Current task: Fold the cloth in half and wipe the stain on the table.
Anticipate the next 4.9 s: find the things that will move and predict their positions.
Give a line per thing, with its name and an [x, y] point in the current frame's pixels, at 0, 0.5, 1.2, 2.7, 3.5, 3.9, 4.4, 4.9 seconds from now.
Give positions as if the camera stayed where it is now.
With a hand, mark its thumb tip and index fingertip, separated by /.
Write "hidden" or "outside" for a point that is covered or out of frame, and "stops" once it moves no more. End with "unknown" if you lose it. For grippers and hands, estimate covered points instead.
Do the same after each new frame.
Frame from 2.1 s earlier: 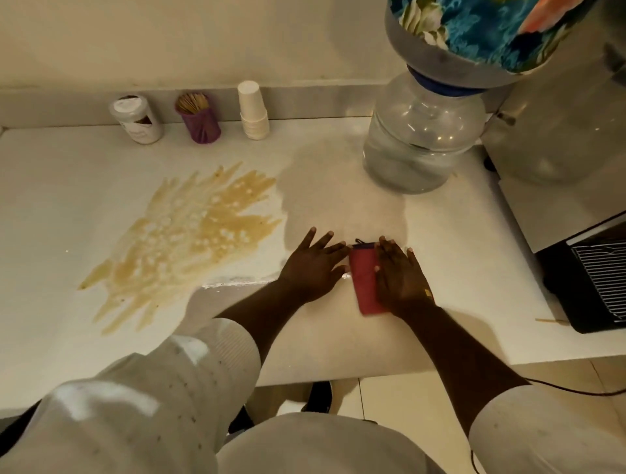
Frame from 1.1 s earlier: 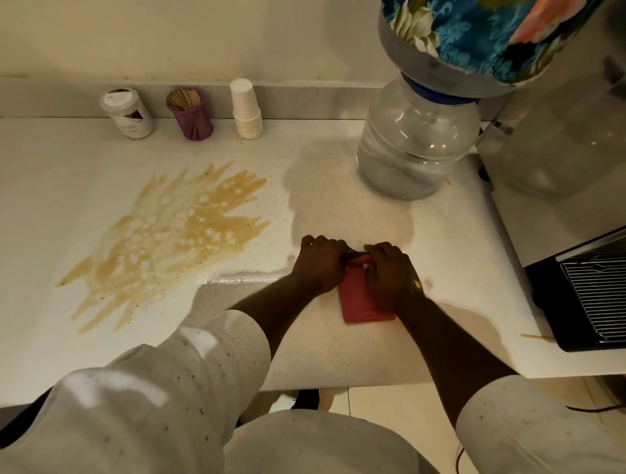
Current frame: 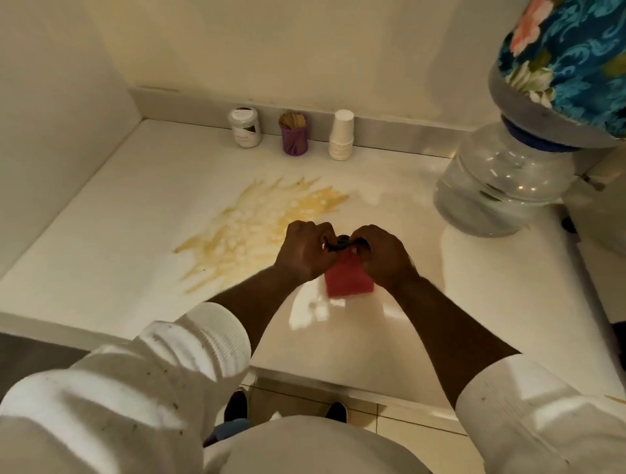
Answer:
red cloth with dark trim: [348, 269] [196, 254] [202, 243] [185, 263] [165, 264] [220, 280] [299, 273] [250, 250]
left hand: [331, 249]/[327, 246] [184, 237]/[184, 235] [171, 222]/[174, 198] [154, 223]/[159, 203] [141, 236]/[145, 215] [169, 237]/[176, 215] [190, 226]/[195, 205] [191, 226]/[194, 205]
right hand: [356, 247]/[349, 242] [217, 238]/[212, 230] [207, 228]/[214, 214] [167, 266]/[173, 239] [144, 267]/[153, 240] [200, 279]/[212, 254] [276, 266]/[296, 245] [230, 246]/[247, 224]

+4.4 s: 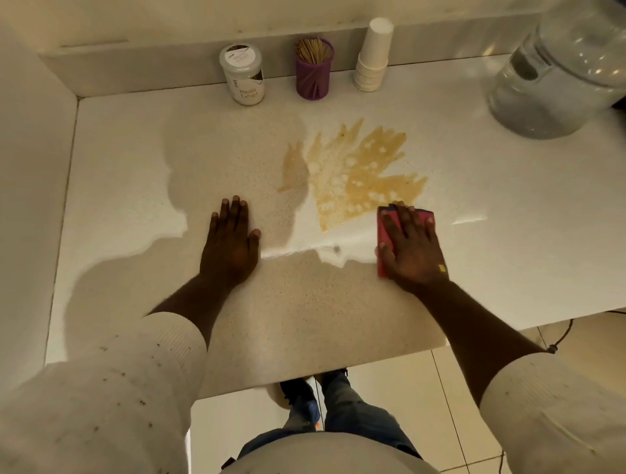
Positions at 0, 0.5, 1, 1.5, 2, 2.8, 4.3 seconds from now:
red cloth with dark trim: [407, 241] [342, 234] [350, 239] [415, 198] [366, 195] [300, 219] [326, 243]
left hand: [254, 231]/[241, 203] [254, 231]/[240, 202] [253, 213]/[236, 186] [253, 207]/[236, 183] [253, 205]/[236, 181] [245, 184]/[229, 161] [290, 217]/[283, 194]
right hand: [382, 242]/[389, 211] [318, 238]/[323, 205] [333, 241]/[336, 208] [392, 196]/[401, 170] [341, 197]/[347, 170] [284, 229]/[271, 200] [303, 249]/[300, 213]

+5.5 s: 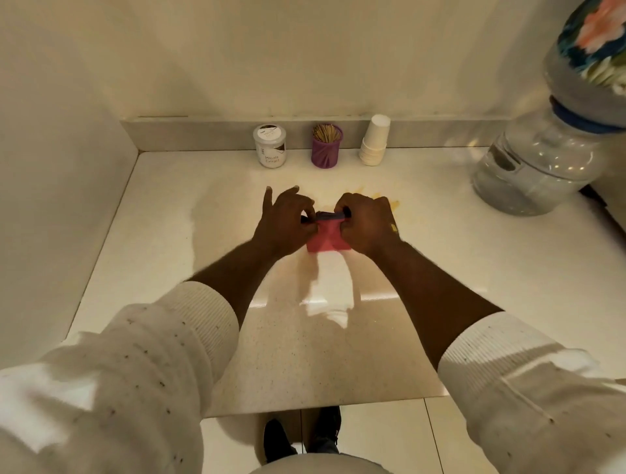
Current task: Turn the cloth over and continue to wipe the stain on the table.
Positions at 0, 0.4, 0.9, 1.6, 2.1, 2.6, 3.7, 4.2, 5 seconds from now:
red cloth with dark trim: [330, 232] [331, 273] [328, 280] [403, 246] [352, 233] [390, 231] [307, 238] [343, 280] [260, 307]
left hand: [313, 225]/[310, 218] [317, 296]/[316, 291] [292, 261]/[291, 244] [289, 222]/[280, 202] [289, 221]/[281, 202] [289, 220]/[281, 201] [282, 214]/[274, 197] [243, 246]/[235, 227] [226, 274]/[222, 253]
right hand: [338, 222]/[339, 219] [346, 306]/[340, 295] [314, 279]/[325, 251] [382, 242]/[406, 222] [329, 236]/[340, 211] [372, 230]/[383, 206] [288, 251]/[288, 223] [325, 287]/[328, 252] [243, 324]/[236, 288]

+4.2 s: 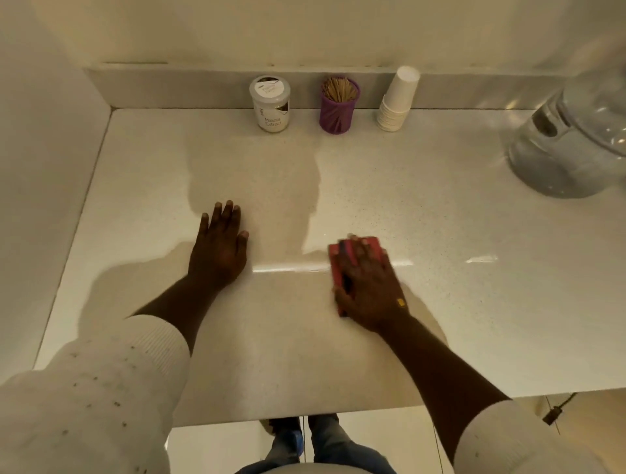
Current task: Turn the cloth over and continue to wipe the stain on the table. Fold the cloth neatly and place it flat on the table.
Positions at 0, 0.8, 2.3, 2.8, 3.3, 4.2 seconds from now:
red cloth with dark trim: [358, 275] [263, 305] [322, 328] [391, 281] [484, 215] [481, 224]
left hand: [242, 232]/[233, 207] [223, 266]/[218, 240] [303, 291]/[306, 284] [364, 262]/[367, 257] [459, 198]/[455, 195] [470, 253]/[461, 221]
right hand: [337, 282]/[341, 242] [245, 324]/[235, 283] [361, 320]/[360, 313] [433, 286]/[431, 263] [522, 217]/[514, 207] [485, 247]/[484, 217]

